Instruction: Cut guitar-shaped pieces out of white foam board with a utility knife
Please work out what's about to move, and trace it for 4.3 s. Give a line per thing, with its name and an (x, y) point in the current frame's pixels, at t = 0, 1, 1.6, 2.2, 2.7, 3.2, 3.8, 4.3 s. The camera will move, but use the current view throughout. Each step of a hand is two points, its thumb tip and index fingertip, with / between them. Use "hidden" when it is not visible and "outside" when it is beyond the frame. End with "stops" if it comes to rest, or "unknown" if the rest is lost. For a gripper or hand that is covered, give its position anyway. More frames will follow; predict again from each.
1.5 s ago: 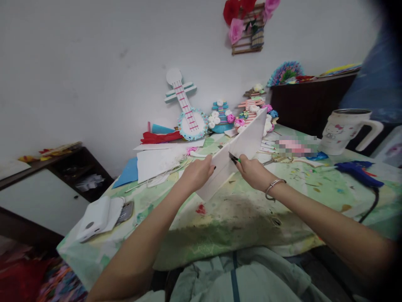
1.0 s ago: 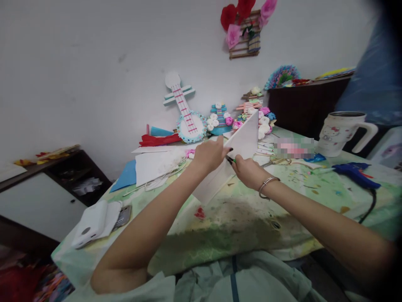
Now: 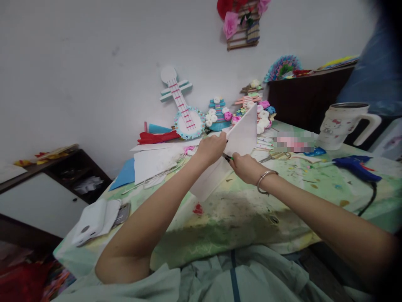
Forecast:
large white foam board with traced guitar outline: (239, 143) (238, 144) (239, 144) (237, 143) (230, 137) (206, 127) (186, 132) (185, 139)
green and black utility knife: (230, 159) (230, 161) (229, 160) (229, 160) (222, 149) (225, 153) (227, 157) (220, 175)
L-shaped white foam offcut: hidden hidden (199, 173) (184, 176) (173, 182) stops
left hand: (224, 141)/(221, 139) (226, 142)/(223, 138) (216, 140)/(212, 135) (198, 165)/(195, 166) (203, 175)/(205, 172) (195, 163)/(194, 160) (194, 161)/(189, 152) (193, 162)/(189, 153)
right hand: (230, 161)/(234, 163) (231, 163)/(235, 165) (231, 163)/(235, 165) (230, 162)/(234, 164) (223, 150)/(226, 151) unknown

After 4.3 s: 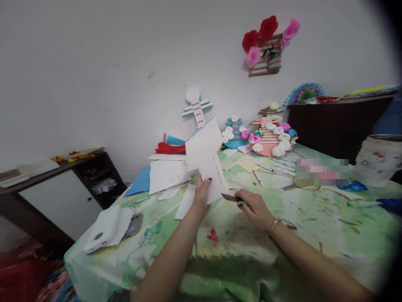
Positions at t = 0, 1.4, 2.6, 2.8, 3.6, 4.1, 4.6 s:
large white foam board with traced guitar outline: (205, 156) (205, 159) (211, 158) (214, 158) (216, 162) (218, 163) (222, 164)
left hand: (210, 181)/(207, 171) (218, 184)/(208, 173) (221, 187)/(214, 174) (222, 188)/(216, 176) (224, 190)/(219, 179) (226, 191)/(221, 179) (229, 193)/(224, 180)

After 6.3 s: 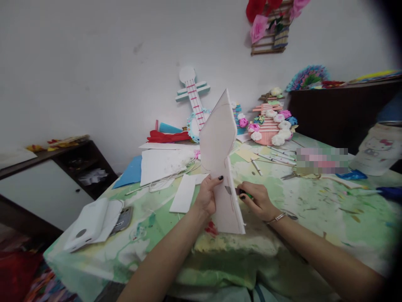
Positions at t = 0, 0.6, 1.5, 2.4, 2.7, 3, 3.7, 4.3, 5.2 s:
large white foam board with traced guitar outline: (220, 155) (224, 159) (224, 161) (232, 163) (231, 163) (230, 163) (231, 164) (233, 161) (235, 166)
green and black utility knife: (242, 193) (243, 192) (243, 186) (248, 188) (246, 184) (245, 181) (246, 180) (250, 183) (250, 180)
left hand: (224, 178)/(223, 171) (228, 180)/(225, 171) (230, 184)/(228, 177) (237, 188)/(235, 180) (234, 187)/(234, 179) (234, 187)/(232, 178) (233, 188)/(232, 180) (239, 190)/(237, 182) (240, 192)/(236, 184)
right hand: (241, 195)/(238, 195) (240, 196)/(234, 193) (241, 189)/(238, 190) (244, 191)/(239, 190) (244, 188)/(236, 180) (244, 185)/(238, 180) (245, 184)/(242, 183) (247, 187)/(244, 187) (248, 184)/(240, 176)

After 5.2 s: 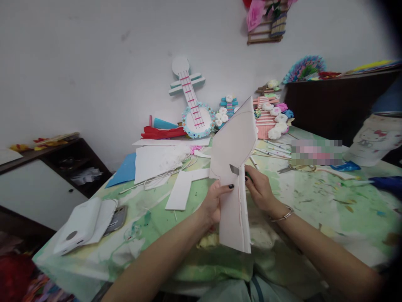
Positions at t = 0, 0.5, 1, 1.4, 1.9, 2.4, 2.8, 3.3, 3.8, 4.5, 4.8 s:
large white foam board with traced guitar outline: (231, 161) (232, 161) (233, 162) (233, 161) (231, 160) (217, 154) (209, 149) (197, 147) (189, 153) (179, 151) (170, 153)
green and black utility knife: (247, 174) (247, 174) (247, 174) (247, 173) (247, 172) (248, 176) (271, 169) (263, 171) (241, 188) (239, 178) (251, 162)
thin white foam strip: hidden (246, 211) (243, 211) (243, 210) (243, 210) (262, 184) (285, 189) (313, 217) (325, 234) hidden hidden
left hand: (236, 187)/(233, 179) (235, 187)/(234, 177) (233, 187)/(233, 182) (232, 187)/(233, 182) (230, 186)/(231, 181) (223, 178)/(221, 172) (223, 174)/(212, 168) (213, 168)/(203, 163) (203, 165)/(199, 162) (201, 164)/(194, 162) (221, 177)/(217, 173)
right hand: (244, 179)/(236, 171) (244, 178)/(237, 171) (245, 178)/(239, 169) (245, 178)/(238, 168) (246, 176)/(240, 163) (249, 181)/(241, 177) (257, 163)/(261, 154) (276, 152)/(251, 158) (241, 190)/(238, 194) (229, 182)/(232, 182) (237, 164)/(243, 167)

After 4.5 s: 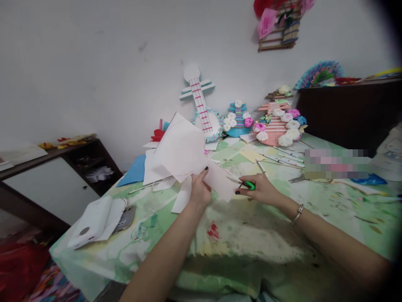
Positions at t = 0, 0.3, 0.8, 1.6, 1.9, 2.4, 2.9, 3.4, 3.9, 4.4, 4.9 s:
large white foam board with traced guitar outline: (187, 155) (179, 157) (182, 161) (157, 177) (156, 175) (148, 181) (147, 182) (148, 180) (146, 181) (146, 179) (149, 176)
green and black utility knife: (247, 185) (261, 170) (267, 166) (268, 175) (269, 184) (253, 169) (249, 168) (246, 170) (245, 168) (243, 171) (243, 173)
left hand: (209, 169)/(202, 166) (228, 184)/(224, 179) (230, 168)/(228, 159) (227, 159)/(225, 159) (231, 157)/(229, 157) (230, 158)/(230, 158) (232, 157)/(230, 160) stops
right hand: (237, 190)/(239, 189) (246, 171)/(252, 174) (252, 166)/(256, 165) (253, 163)/(256, 153) (253, 164)/(251, 167) (252, 169)/(248, 168) (252, 172)/(246, 168) (251, 177)/(244, 171) (250, 176)/(243, 170) (249, 181)/(242, 175) (249, 184)/(242, 176)

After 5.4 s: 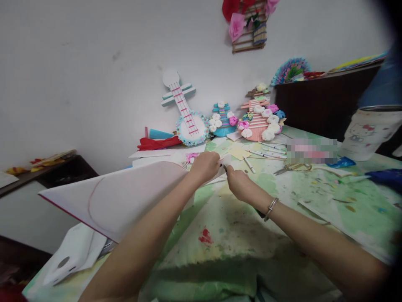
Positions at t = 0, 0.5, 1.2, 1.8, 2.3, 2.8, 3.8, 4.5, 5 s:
large white foam board with traced guitar outline: (128, 195) (123, 197) (127, 194) (121, 184) (186, 148) (206, 180) (242, 241) (249, 300) (248, 301)
green and black utility knife: (229, 172) (228, 176) (227, 176) (250, 182) (257, 139) (258, 158) (297, 209) outside outside
left hand: (217, 162)/(215, 166) (215, 162)/(213, 166) (215, 162)/(213, 166) (181, 113)/(180, 117) (157, 91)/(156, 100) unknown
right hand: (235, 181)/(228, 176) (235, 186)/(228, 181) (235, 186)/(228, 182) (233, 171)/(236, 172) (244, 132)/(241, 130) (246, 145)/(246, 146) (311, 214)/(277, 214) unknown

